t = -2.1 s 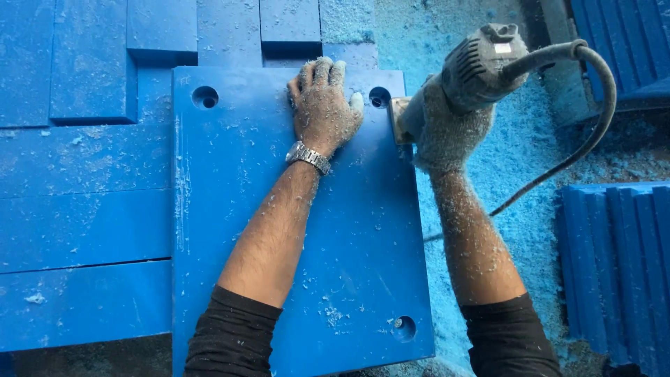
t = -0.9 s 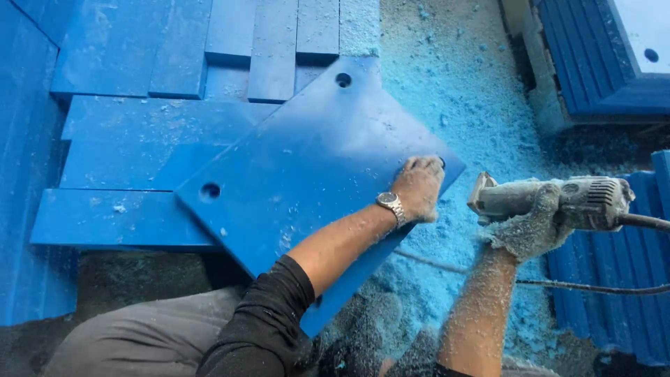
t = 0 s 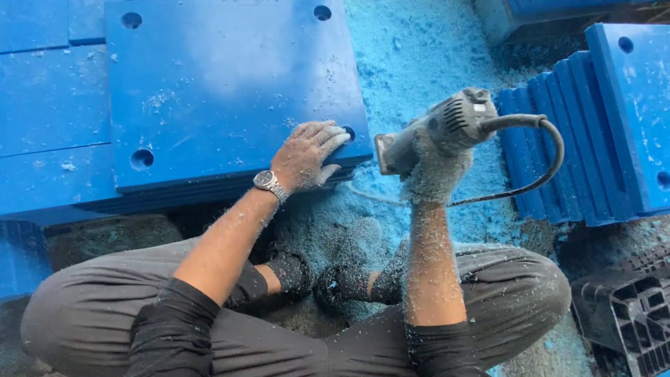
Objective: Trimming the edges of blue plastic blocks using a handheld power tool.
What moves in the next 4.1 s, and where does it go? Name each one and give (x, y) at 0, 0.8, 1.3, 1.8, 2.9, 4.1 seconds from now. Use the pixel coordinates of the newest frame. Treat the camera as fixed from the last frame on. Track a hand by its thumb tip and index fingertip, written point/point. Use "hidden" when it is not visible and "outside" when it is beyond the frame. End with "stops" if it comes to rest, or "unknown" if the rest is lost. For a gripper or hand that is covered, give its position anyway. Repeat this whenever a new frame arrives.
gray corded handheld trim router: (435, 134) (407, 140) (412, 143) (418, 141) (417, 141) (414, 132)
blue square plastic plate with four corner holes: (237, 79) (247, 61) (249, 65) (244, 68) (236, 70) (236, 75)
left hand: (336, 169)/(348, 136) (373, 182)/(365, 137) (375, 182)/(367, 138) (379, 182)/(369, 136) (348, 173)/(349, 142) (350, 172)/(351, 143)
right hand: (419, 132)/(443, 114) (385, 141)/(423, 117) (388, 145)/(424, 123) (389, 149)/(421, 126) (394, 144)/(425, 123) (392, 135)/(417, 114)

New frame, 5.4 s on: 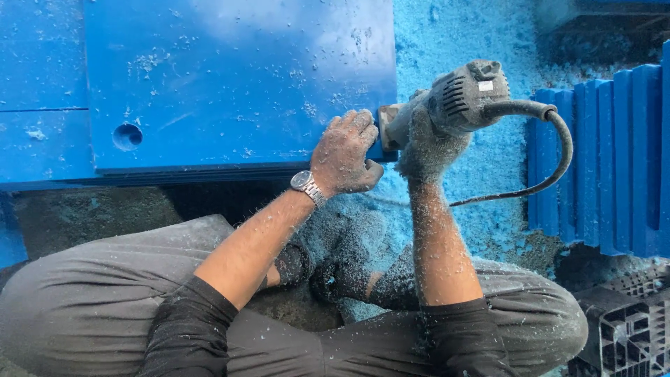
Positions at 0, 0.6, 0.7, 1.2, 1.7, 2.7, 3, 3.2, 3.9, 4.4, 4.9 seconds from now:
gray corded handheld trim router: (444, 108) (443, 99) (444, 98) (443, 119) (448, 137) (440, 107) (440, 99) (441, 98) (441, 95) (444, 91) (445, 86)
left hand: (367, 164)/(370, 134) (370, 166)/(371, 133) (369, 166)/(370, 135) (367, 158)/(368, 135) (366, 150)/(367, 140) (371, 153)/(368, 136) (373, 154)/(369, 135) (373, 155)/(370, 135) (375, 158)/(371, 139) (378, 162)/(375, 143) (379, 162)/(375, 148)
right hand: (417, 110)/(446, 92) (418, 101)/(444, 85) (418, 100)/(444, 85) (419, 126)/(450, 104) (429, 137)/(455, 116) (414, 110)/(448, 92) (414, 102)/(448, 86) (414, 101)/(447, 85) (414, 100)/(447, 83) (417, 96)/(454, 80) (419, 92)/(457, 77)

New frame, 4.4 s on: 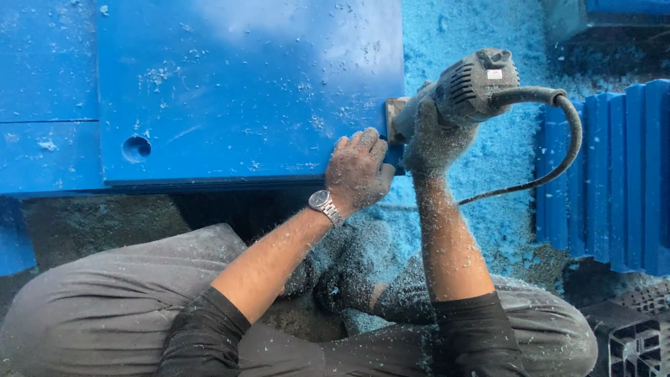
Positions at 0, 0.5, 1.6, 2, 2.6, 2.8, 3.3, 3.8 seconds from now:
gray corded handheld trim router: (453, 97) (455, 92) (456, 83) (456, 79) (455, 72) (455, 69) (454, 66) (454, 60)
right hand: (426, 102)/(463, 86) (427, 98)/(467, 83) (430, 87)/(466, 75) (429, 85)/(466, 71) (428, 77)/(466, 63) (428, 74)/(465, 62) (428, 72)/(461, 61) (427, 67)/(461, 55)

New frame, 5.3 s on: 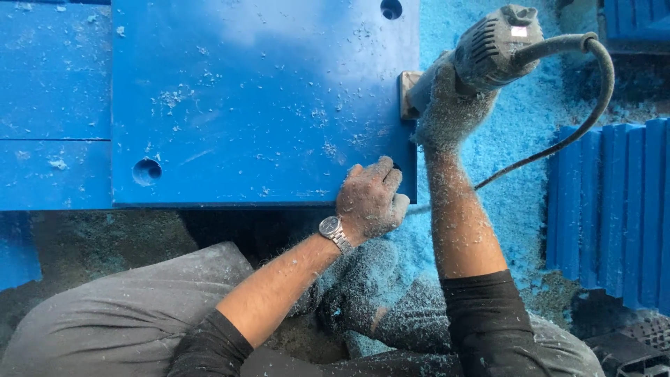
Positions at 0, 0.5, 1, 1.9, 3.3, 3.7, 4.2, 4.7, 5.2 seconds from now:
gray corded handheld trim router: (471, 63) (474, 56) (475, 50) (475, 39) (479, 19) (481, 10) (480, 2) outside (477, 12)
blue square plastic plate with four corner holes: (265, 82) (266, 82) (267, 84) (267, 87) (266, 86) (265, 87) (262, 88) (262, 91) (258, 94)
left hand: (394, 197)/(393, 182) (397, 199)/(395, 181) (397, 199)/(395, 185) (400, 201)/(397, 187) (403, 205)/(398, 194) (404, 206)/(399, 193) (402, 207)/(399, 193) (401, 209)/(396, 197) (409, 221)/(397, 194)
right hand: (442, 72)/(476, 60) (444, 65)/(475, 53) (445, 61)/(475, 48) (445, 50)/(475, 38) (453, 27)/(486, 12) (454, 17)/(489, 4) (455, 10)/outside (455, 2)/outside (450, 21)/(482, 10)

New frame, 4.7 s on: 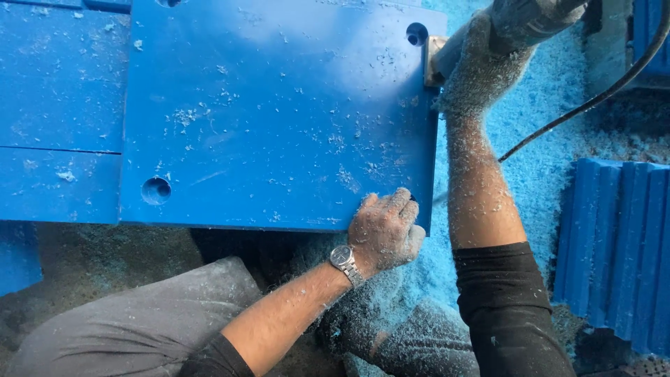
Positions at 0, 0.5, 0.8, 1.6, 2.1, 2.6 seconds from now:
gray corded handheld trim router: (501, 25) (498, 40) (486, 119) (497, 63) (502, 50) (505, 46)
blue square plastic plate with four corner holes: (283, 103) (279, 105) (278, 110) (280, 123) (281, 127) (280, 130)
left hand: (413, 227)/(409, 215) (420, 240)/(409, 211) (416, 248)/(407, 215) (391, 54)/(384, 21) (393, 46)/(386, 21) (395, 52)/(387, 22)
right hand: (477, 29)/(511, 20) (471, 48)/(502, 38) (462, 118)/(497, 106) (468, 70)/(500, 61) (474, 60)/(506, 51) (477, 54)/(511, 44)

